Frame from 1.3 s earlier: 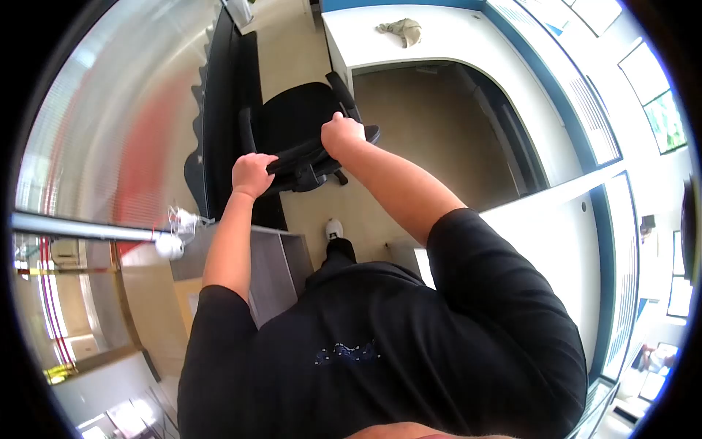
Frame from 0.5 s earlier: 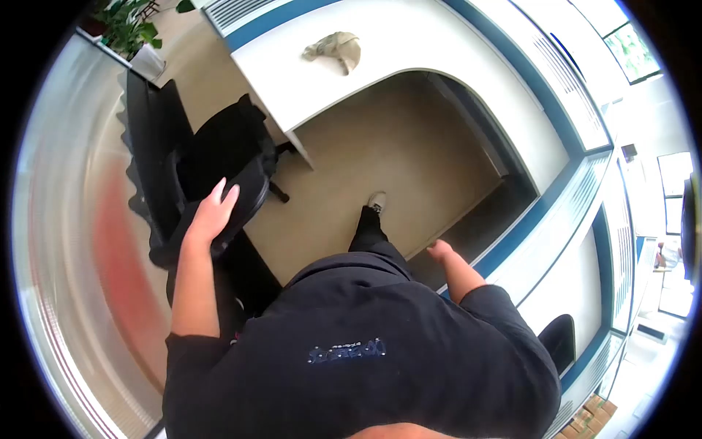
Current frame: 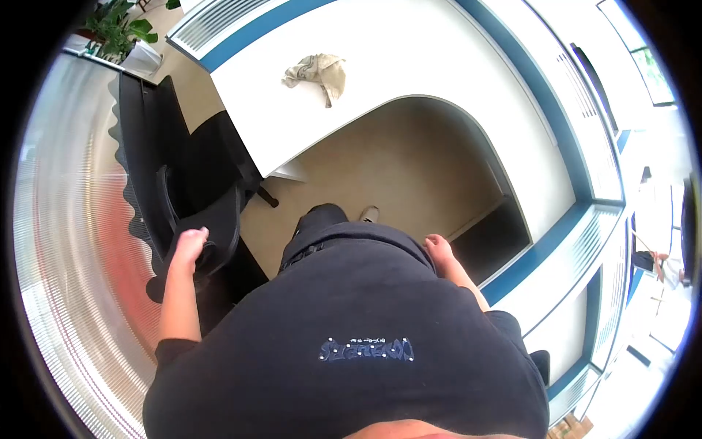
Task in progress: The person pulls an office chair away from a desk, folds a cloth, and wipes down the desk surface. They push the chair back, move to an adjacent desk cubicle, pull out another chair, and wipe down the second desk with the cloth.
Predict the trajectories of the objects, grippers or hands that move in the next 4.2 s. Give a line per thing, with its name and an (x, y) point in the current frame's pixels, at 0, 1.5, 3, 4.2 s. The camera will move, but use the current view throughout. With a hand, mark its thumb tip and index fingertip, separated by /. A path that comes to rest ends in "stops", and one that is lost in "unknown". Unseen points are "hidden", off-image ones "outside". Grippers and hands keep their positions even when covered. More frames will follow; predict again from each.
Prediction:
beige cloth: (318, 75) (479, 64) outside (442, 68)
left hand: (206, 230)/(207, 235) (486, 21)/(493, 19) unknown
right hand: (424, 242)/(426, 237) (498, 39)/(498, 34) unknown

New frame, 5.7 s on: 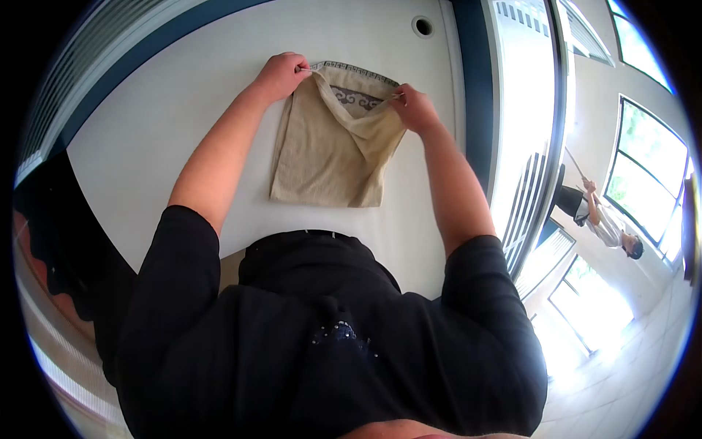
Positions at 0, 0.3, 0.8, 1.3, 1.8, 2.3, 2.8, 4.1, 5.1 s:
beige cloth: (335, 137) (339, 137) (342, 134) (341, 134) (412, 143) (359, 190) (359, 230) (359, 193) (415, 288)
left hand: (308, 72)/(304, 70) (311, 72)/(304, 70) (303, 64)/(298, 61) (309, 67)/(301, 65) (336, 93)/(329, 89) (293, 231)/(295, 226) (300, 265)/(301, 258) (306, 175)/(303, 165) (426, 273)/(439, 267)
right hand: (393, 101)/(396, 92) (423, 104)/(428, 100) (411, 94)/(413, 91) (406, 94)/(409, 91) (497, 151)/(501, 142) (397, 225)/(395, 221) (402, 245)/(402, 239) (404, 179)/(409, 176) (418, 294)/(429, 291)

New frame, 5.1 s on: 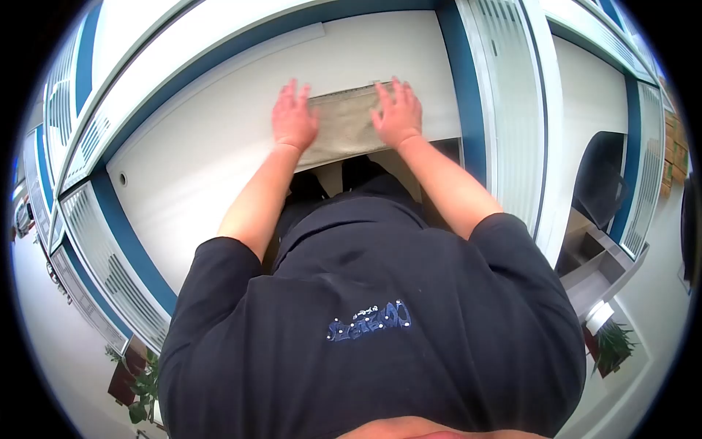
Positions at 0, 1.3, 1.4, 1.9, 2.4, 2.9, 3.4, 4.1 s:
beige cloth: (347, 124) (366, 55) (365, 56) (350, 136) (337, 108) (304, 108) (205, 91) (164, 62)
left hand: (312, 112)/(304, 88) (369, 65)/(368, 40) (368, 68)/(367, 43) (346, 164)/(350, 137) (348, 133)/(334, 108) (318, 121)/(297, 109) (210, 91)/(193, 92) (166, 63)/(153, 62)
right hand: (375, 111)/(379, 85) (382, 50)/(386, 26) (381, 54)/(387, 29) (368, 154)/(376, 125) (343, 104)/(329, 77) (301, 102)/(278, 86) (197, 88)/(181, 78) (161, 56)/(150, 49)

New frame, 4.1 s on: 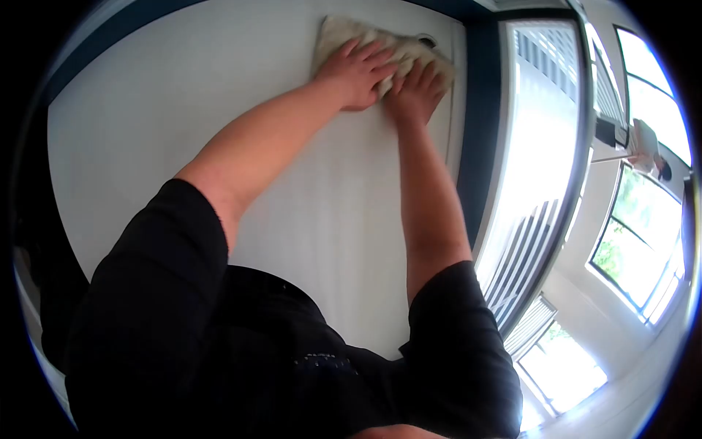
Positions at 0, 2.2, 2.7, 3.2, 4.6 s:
beige cloth: (384, 64) (396, 344) stops
long white plastic strip: (454, 132) (454, 132) (435, 225) (441, 261) (237, 265)
right hand: (394, 73)/(420, 58) (413, 318)/(415, 308) (433, 307)/(426, 305) (423, 334)/(419, 327) (384, 312)/(376, 307)

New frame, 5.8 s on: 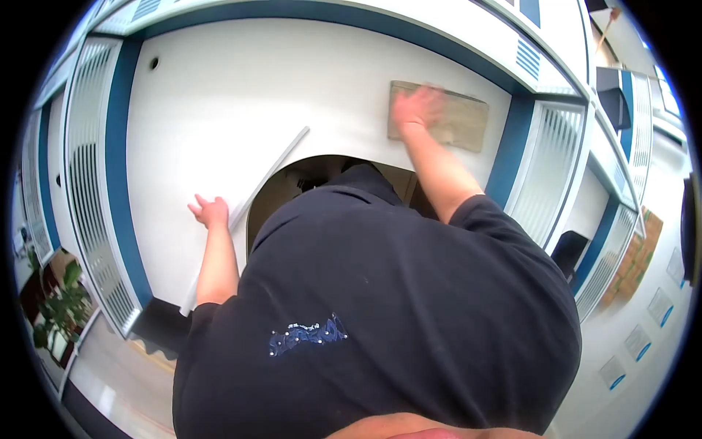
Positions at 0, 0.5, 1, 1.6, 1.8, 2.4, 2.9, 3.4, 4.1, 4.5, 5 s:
beige cloth: (439, 115) (436, 115) (454, 123) (196, 78) (163, 83) (159, 78) (351, 88) (430, 157) (418, 170) stops
long white plastic strip: (250, 195) (250, 195) (250, 195) (250, 195) (250, 195) (250, 195) (250, 195) (250, 195) (216, 257) (219, 249) (271, 170)
left hand: (215, 197)/(192, 196) (176, 126)/(161, 141) (180, 130)/(165, 146) (187, 133)/(171, 148) (189, 133)/(171, 148) (179, 133)/(161, 147) (172, 145)/(163, 161) (169, 157)/(154, 164) (214, 278)/(199, 266) (216, 269)/(203, 261) (243, 192)/(233, 174)
right hand: (400, 94)/(427, 87) (447, 102)/(476, 113) (462, 109)/(474, 107) (201, 70)/(204, 43) (162, 76)/(156, 55) (143, 78)/(139, 57) (347, 92)/(349, 66) (429, 145)/(447, 134) (243, 220)/(225, 201) (257, 207)/(247, 197) (383, 161)/(380, 147)

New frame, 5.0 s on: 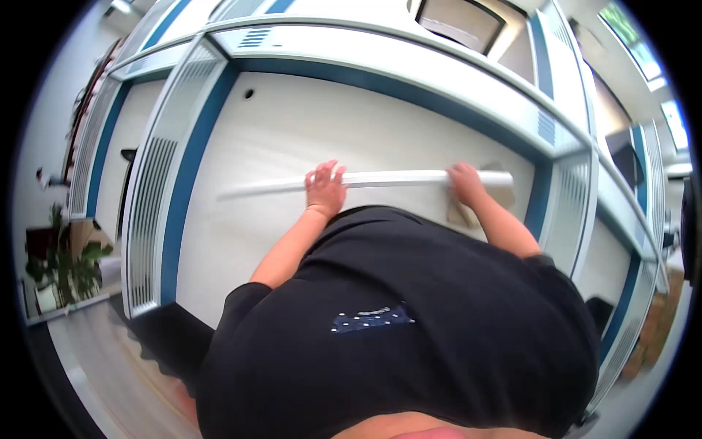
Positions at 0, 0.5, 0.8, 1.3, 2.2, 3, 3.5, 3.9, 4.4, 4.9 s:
beige cloth: (480, 200) (480, 200) (480, 200) (480, 200) (480, 200) (486, 181) (490, 181) (482, 190) (469, 185) (365, 135)
long white plastic strip: (367, 179) (387, 134) (378, 113) (366, 105) (376, 106) (389, 110) stops
left hand: (342, 190)/(340, 170) (329, 235)/(318, 219) (328, 266)/(314, 254) (345, 288)/(334, 282) (318, 271)/(312, 267) (395, 184)/(400, 174) (457, 208)/(465, 207) (460, 212)/(466, 207) (464, 209)/(470, 190) (385, 163)/(374, 147)
right hand: (450, 185)/(448, 173) (469, 169)/(470, 154) (448, 145)/(450, 132) (423, 116)/(423, 111) (445, 135)/(450, 126) (479, 175)/(499, 168) (495, 175)/(516, 183) (483, 206)/(498, 191) (488, 196)/(499, 184) (385, 142)/(385, 123)

